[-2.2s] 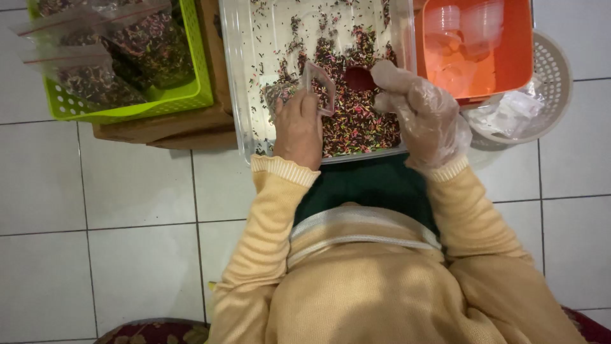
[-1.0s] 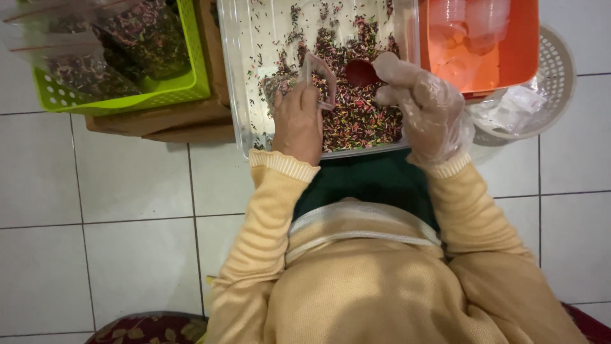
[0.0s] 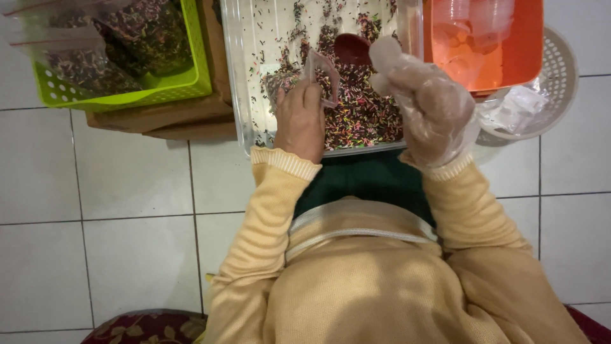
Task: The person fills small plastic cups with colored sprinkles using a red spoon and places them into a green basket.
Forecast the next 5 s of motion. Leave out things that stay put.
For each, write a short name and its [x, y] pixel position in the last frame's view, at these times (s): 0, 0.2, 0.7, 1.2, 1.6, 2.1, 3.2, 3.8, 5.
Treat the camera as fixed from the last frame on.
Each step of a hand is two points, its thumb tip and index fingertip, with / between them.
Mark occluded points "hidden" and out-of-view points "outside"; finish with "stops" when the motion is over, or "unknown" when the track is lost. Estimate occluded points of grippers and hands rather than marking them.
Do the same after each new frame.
red plastic spoon: [361, 52] [368, 62] [375, 78] [366, 72] [401, 72] [385, 70] [386, 70] [388, 59] [381, 58]
right hand: [393, 84]/[401, 72] [399, 76]/[398, 61] [410, 68]/[404, 70] [378, 92]/[397, 74] [433, 78]/[422, 82] [433, 69]/[429, 64] [429, 67]/[428, 66] [421, 62]/[414, 64] [417, 60]/[408, 59]

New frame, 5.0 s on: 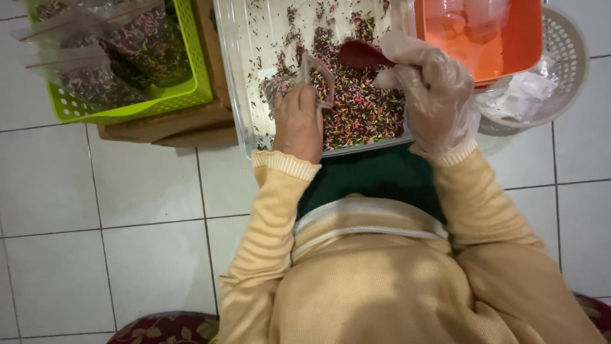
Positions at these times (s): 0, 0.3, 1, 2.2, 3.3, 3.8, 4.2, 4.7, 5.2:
red plastic spoon: [368, 56] [367, 70] [345, 50] [367, 46] [338, 67] [357, 68] [363, 73] [344, 66] [368, 73]
right hand: [404, 56]/[395, 55] [399, 57]/[385, 51] [385, 74]/[381, 66] [389, 56]/[402, 55] [377, 66]/[373, 67] [389, 60]/[385, 59] [403, 60]/[393, 59] [375, 89]/[380, 72] [403, 57]/[395, 70]

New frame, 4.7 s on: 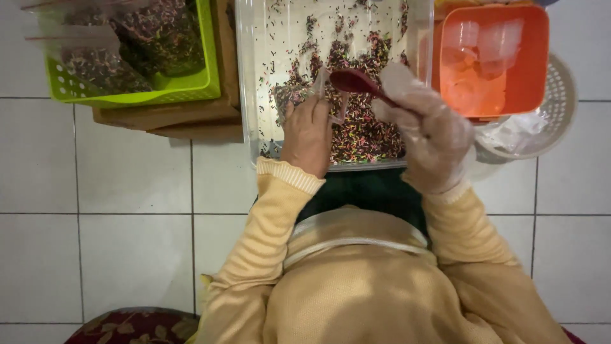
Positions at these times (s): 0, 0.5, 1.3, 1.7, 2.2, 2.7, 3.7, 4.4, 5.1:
red plastic spoon: [364, 85] [387, 95] [398, 74] [391, 83] [381, 84] [394, 78] [384, 82] [397, 106] [396, 109]
right hand: [393, 112]/[398, 95] [423, 85]/[413, 96] [432, 82]/[432, 81] [429, 76]/[415, 78] [425, 87]/[421, 82] [415, 81]/[419, 83] [407, 90]/[411, 85] [439, 100]/[433, 102] [442, 91]/[425, 102]

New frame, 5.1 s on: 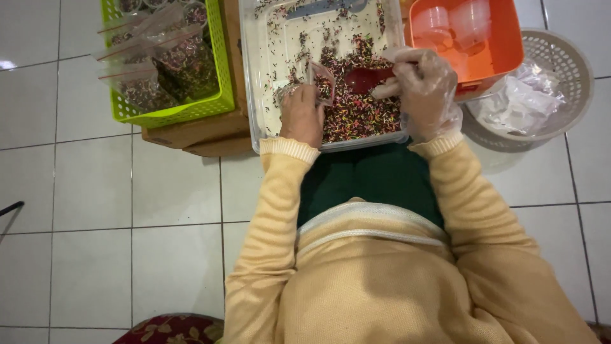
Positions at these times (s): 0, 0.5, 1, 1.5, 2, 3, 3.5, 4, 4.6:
red plastic spoon: [370, 78] [344, 70] [360, 78] [352, 69] [362, 74] [360, 61] [365, 80] [339, 64] [361, 78]
right hand: [406, 54]/[394, 67] [359, 74]/[371, 72] [388, 55]/[382, 72] [385, 47]/[376, 54] [369, 71]/[380, 68] [381, 56]/[387, 58] [399, 53]/[395, 77] [358, 60]/[362, 67] [384, 59]/[393, 72]

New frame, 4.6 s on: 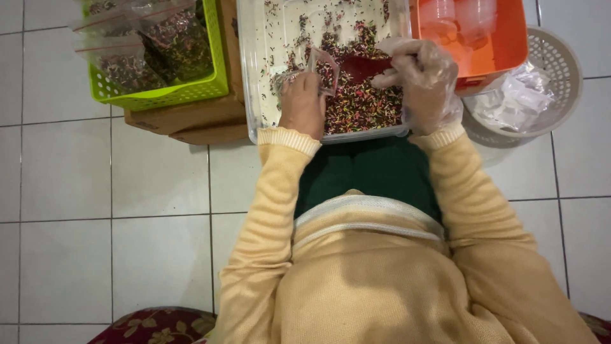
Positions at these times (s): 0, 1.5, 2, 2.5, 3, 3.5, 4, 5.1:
red plastic spoon: [368, 67] [373, 62] [365, 48] [370, 71] [348, 58] [370, 61] [373, 56] [374, 62]
right hand: [393, 48]/[401, 62] [413, 41]/[409, 49] [388, 47]/[395, 50] [405, 46]/[402, 63] [375, 54]/[380, 64] [399, 46]/[392, 54] [409, 36]/[404, 43] [413, 42]/[406, 50]

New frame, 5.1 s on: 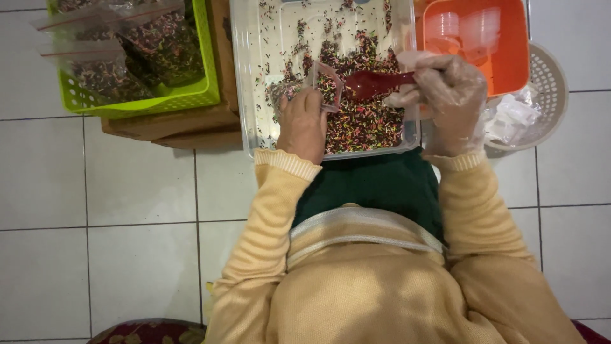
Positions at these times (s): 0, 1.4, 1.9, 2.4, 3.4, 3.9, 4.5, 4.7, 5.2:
red plastic spoon: [381, 83] [351, 76] [386, 83] [371, 77] [383, 83] [385, 70] [398, 69] [395, 67] [388, 73]
clear zip bag of sprinkles: [307, 88] [308, 89] [309, 88] [309, 87] [309, 87] [310, 82] [303, 83] [299, 73] [302, 81]
left hand: [324, 114]/[321, 103] [326, 112]/[321, 101] [326, 112]/[323, 102] [326, 111]/[323, 102] [326, 112]/[323, 104] [321, 106]/[322, 94] [290, 81]/[293, 82] [267, 65]/[272, 70] [284, 82]/[287, 87]
right hand: [422, 66]/[415, 74] [371, 88]/[380, 84] [412, 79]/[411, 85] [418, 65]/[410, 73] [427, 69]/[423, 78] [414, 81]/[440, 63] [422, 71]/[424, 68] [427, 65]/[426, 63] [417, 71]/[419, 68]

